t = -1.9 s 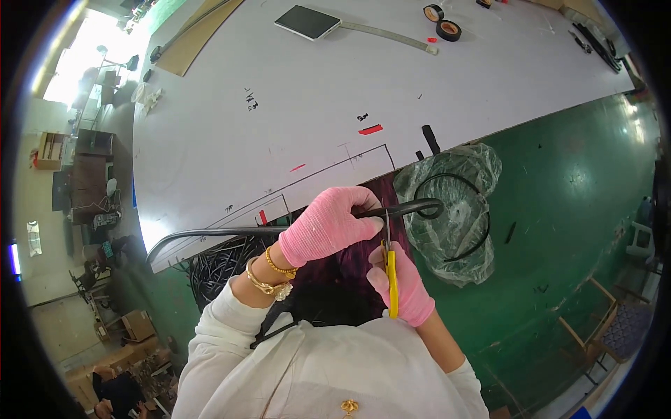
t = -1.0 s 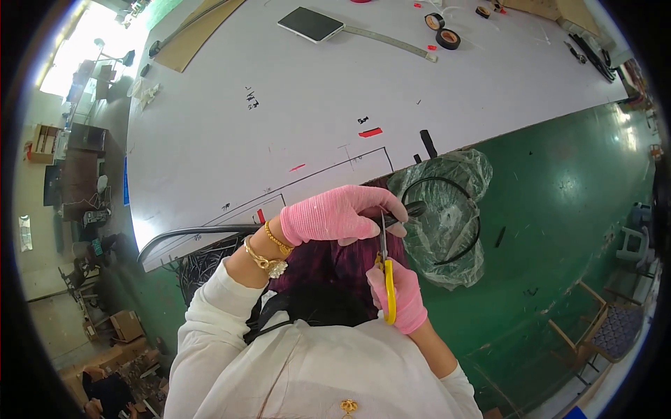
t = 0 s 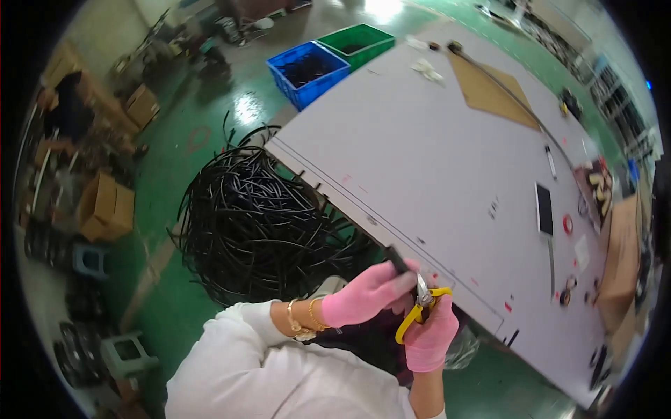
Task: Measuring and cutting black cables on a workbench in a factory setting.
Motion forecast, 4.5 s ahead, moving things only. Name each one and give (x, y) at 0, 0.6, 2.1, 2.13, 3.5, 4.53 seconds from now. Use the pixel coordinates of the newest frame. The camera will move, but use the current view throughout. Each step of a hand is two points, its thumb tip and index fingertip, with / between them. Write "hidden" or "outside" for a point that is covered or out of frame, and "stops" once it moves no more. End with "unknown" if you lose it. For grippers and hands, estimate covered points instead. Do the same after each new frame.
yellow-handled scissors: (421, 304) (397, 236) (399, 223) (399, 223) (503, 320) (500, 316)
long black cable: (401, 264) (351, 197) (353, 191) (353, 191) (426, 275) (433, 276)
left hand: (404, 280)/(420, 284) (319, 150)/(309, 132) (334, 152)/(318, 160) (333, 152)/(317, 160) (290, 133)/(293, 116) (374, 180)/(381, 163)
right hand: (409, 301)/(426, 297) (389, 240)/(400, 231) (390, 229)/(398, 219) (390, 229)/(398, 218) (496, 329)/(506, 331) (501, 322)/(506, 325)

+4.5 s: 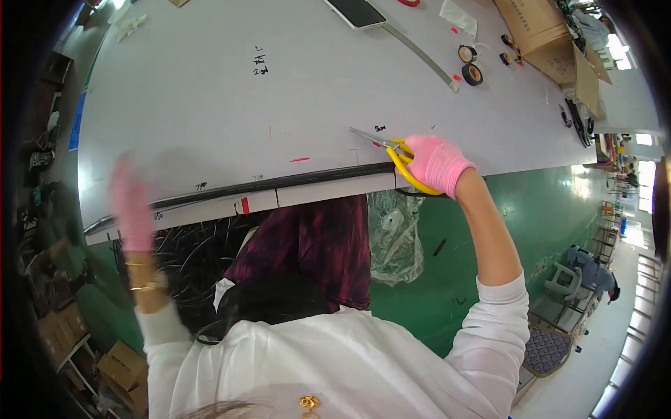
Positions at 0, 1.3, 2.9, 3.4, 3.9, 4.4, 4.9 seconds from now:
yellow-handled scissors: (396, 153) (461, 235) (387, 309) (293, 304) (292, 255) (353, 184) (350, 157)
long black cable: (273, 183) (377, 193) (405, 253) (354, 270) (213, 271) (167, 196) (169, 183)
left hand: (141, 174)/(133, 154) (373, 205)/(366, 198) (349, 281)/(384, 266) (152, 308)/(135, 268) (137, 272)/(150, 282) (98, 200)/(79, 216) (107, 190)/(109, 203)
right hand: (402, 161)/(415, 157) (437, 238)/(438, 230) (366, 304)/(371, 301) (287, 303)/(297, 293) (271, 273)/(287, 242) (347, 186)/(351, 169) (342, 165)/(346, 156)

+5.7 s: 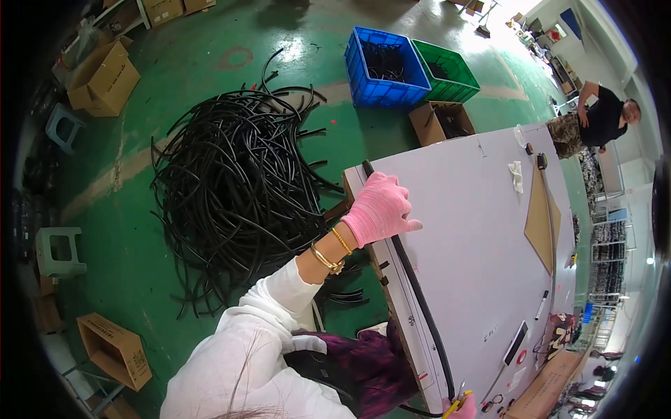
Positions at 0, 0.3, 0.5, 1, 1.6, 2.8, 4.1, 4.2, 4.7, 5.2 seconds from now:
yellow-handled scissors: (457, 403) (458, 403) (456, 403) outside (448, 417) outside (441, 414) stops
long black cable: (423, 304) (423, 301) (421, 303) (428, 358) (420, 367) (430, 362) (408, 368) (408, 366) (421, 369) (423, 379)
left hand: (414, 226)/(391, 219) (413, 227)/(391, 219) (411, 228)/(389, 220) (383, 191)/(397, 164) (376, 164)/(391, 145) (380, 165)/(394, 144) (381, 160)/(395, 141) (381, 158)/(395, 140) (429, 409)/(437, 403) (430, 406)/(435, 402)
right hand: (446, 400)/(454, 399) (451, 400)/(458, 397) (448, 400)/(455, 398) outside (432, 417)/outside outside (430, 414)/(431, 417) (431, 413)/(432, 416) (434, 408)/(433, 409) (435, 407)/(433, 408)

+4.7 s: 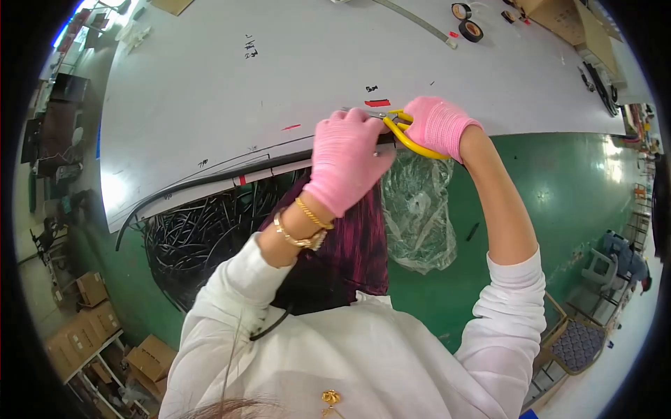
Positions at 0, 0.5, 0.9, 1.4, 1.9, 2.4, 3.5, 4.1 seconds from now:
yellow-handled scissors: (396, 125) (396, 125) (410, 134) (395, 268) (380, 265) (380, 256) (384, 57) (384, 57)
long black cable: (267, 163) (278, 165) (289, 177) (357, 187) (360, 208) (262, 194) (232, 310) (544, 192)
short black cable offcut: hidden hidden hidden (464, 207) (458, 226) (449, 181) hidden hidden
left hand: (379, 148)/(376, 130) (384, 142)/(376, 132) (387, 148)/(379, 138) (371, 202)/(368, 196) (372, 224)/(367, 216) (372, 213)/(371, 206) (211, 306)/(219, 296) (503, 166)/(497, 82)
right hand: (403, 131)/(416, 130) (399, 131)/(412, 130) (407, 139)/(417, 136) (369, 273)/(377, 259) (344, 264)/(361, 256) (367, 246)/(370, 254) (238, 294)/(228, 249) (547, 203)/(540, 197)

